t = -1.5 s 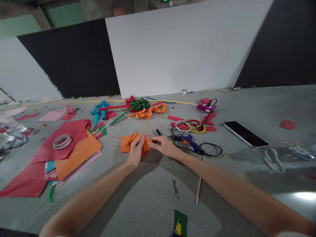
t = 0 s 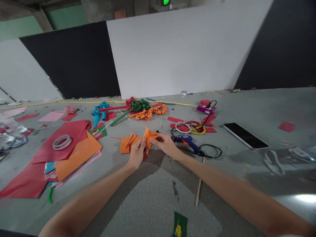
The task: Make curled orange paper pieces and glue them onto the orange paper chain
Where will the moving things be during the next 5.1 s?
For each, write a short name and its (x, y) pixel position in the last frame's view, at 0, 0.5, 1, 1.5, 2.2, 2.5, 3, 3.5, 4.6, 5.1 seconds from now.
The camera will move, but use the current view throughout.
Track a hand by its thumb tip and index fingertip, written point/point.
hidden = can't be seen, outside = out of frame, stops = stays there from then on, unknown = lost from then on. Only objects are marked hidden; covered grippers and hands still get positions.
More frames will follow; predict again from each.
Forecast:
folded orange paper piece: (149, 136) (149, 136) (149, 135) (151, 135) (154, 136) (158, 132) (158, 133) (157, 133) (158, 139) (152, 133)
left hand: (146, 138)/(147, 151) (150, 141)/(153, 150) (151, 141)/(153, 153) (153, 143)/(153, 154) (154, 145)/(154, 155) (154, 144)/(155, 154) (151, 142)/(151, 148) (153, 144)/(152, 148) (157, 148)/(155, 155) (152, 143)/(152, 150)
right hand: (150, 140)/(149, 139) (151, 138)/(155, 143) (152, 138)/(157, 143) (153, 136)/(158, 142) (150, 141)/(152, 147) (154, 135)/(159, 142) (153, 136)/(156, 141) (152, 138)/(154, 142) (159, 131)/(158, 131) (152, 138)/(155, 143)

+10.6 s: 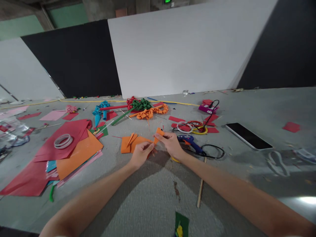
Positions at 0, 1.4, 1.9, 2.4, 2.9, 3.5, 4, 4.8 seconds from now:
folded orange paper piece: (158, 135) (159, 134) (161, 132) (161, 132) (159, 134) (156, 133) (157, 133) (154, 140)
right hand: (156, 135)/(153, 137) (152, 139)/(152, 139) (154, 136)/(155, 137) (155, 137)/(154, 137) (153, 140)/(154, 140) (151, 141)/(151, 142) (151, 139)/(153, 141) (154, 135)/(156, 143)

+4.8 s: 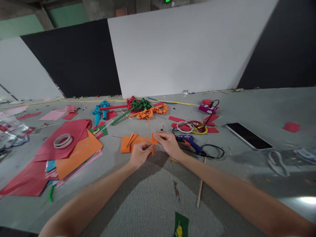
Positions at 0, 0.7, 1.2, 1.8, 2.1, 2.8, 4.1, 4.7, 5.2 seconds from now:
folded orange paper piece: (154, 140) (151, 141) (145, 139) (143, 142) (146, 143) (148, 140) stops
left hand: (155, 146)/(155, 148) (152, 142)/(151, 148) (146, 137)/(144, 142) (144, 136)/(140, 144) (144, 136)/(141, 143) (144, 137)/(146, 147) (148, 139)/(149, 140) (145, 137)/(146, 141) (146, 138)/(146, 138)
right hand: (154, 135)/(156, 143) (153, 136)/(156, 143) (148, 142)/(150, 146) (146, 146)/(152, 150) (147, 149)/(153, 152) (149, 141)/(154, 147) (149, 142)/(150, 132) (149, 144)/(147, 143) (151, 140)/(149, 140)

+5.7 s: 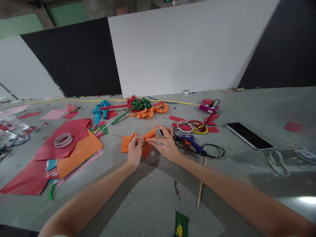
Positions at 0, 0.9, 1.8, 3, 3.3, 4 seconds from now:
left hand: (144, 137)/(144, 139) (147, 137)/(146, 140) (148, 139)/(147, 141) (152, 140)/(153, 144) (151, 140)/(153, 144) (152, 140)/(149, 139)
right hand: (150, 141)/(147, 141) (151, 138)/(153, 139) (152, 137)/(154, 136) (153, 137)/(154, 136) (153, 136)/(155, 139) (153, 135)/(155, 141)

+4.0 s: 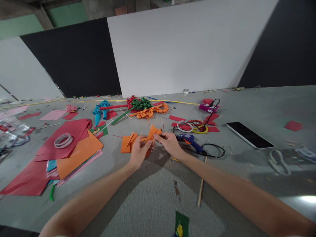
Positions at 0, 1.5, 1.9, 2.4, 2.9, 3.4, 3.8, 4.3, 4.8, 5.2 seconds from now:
folded orange paper piece: (153, 132) (155, 132) (154, 132) (155, 133) (155, 133) (150, 137) (147, 136) (142, 134) (140, 137) (141, 139)
left hand: (152, 140)/(149, 139) (150, 141)/(150, 144) (152, 142)/(151, 141) (151, 140)/(151, 142) (152, 141)/(152, 144) (156, 144)/(152, 148) (152, 141)/(147, 148) (147, 138)/(147, 141) stops
right hand: (153, 135)/(155, 141) (156, 134)/(157, 138) (156, 133)/(157, 139) (155, 134)/(156, 139) (155, 135)/(156, 139) (152, 139)/(154, 144) (152, 138)/(152, 141) (149, 143)/(149, 145) (149, 143)/(149, 145) (151, 140)/(150, 142)

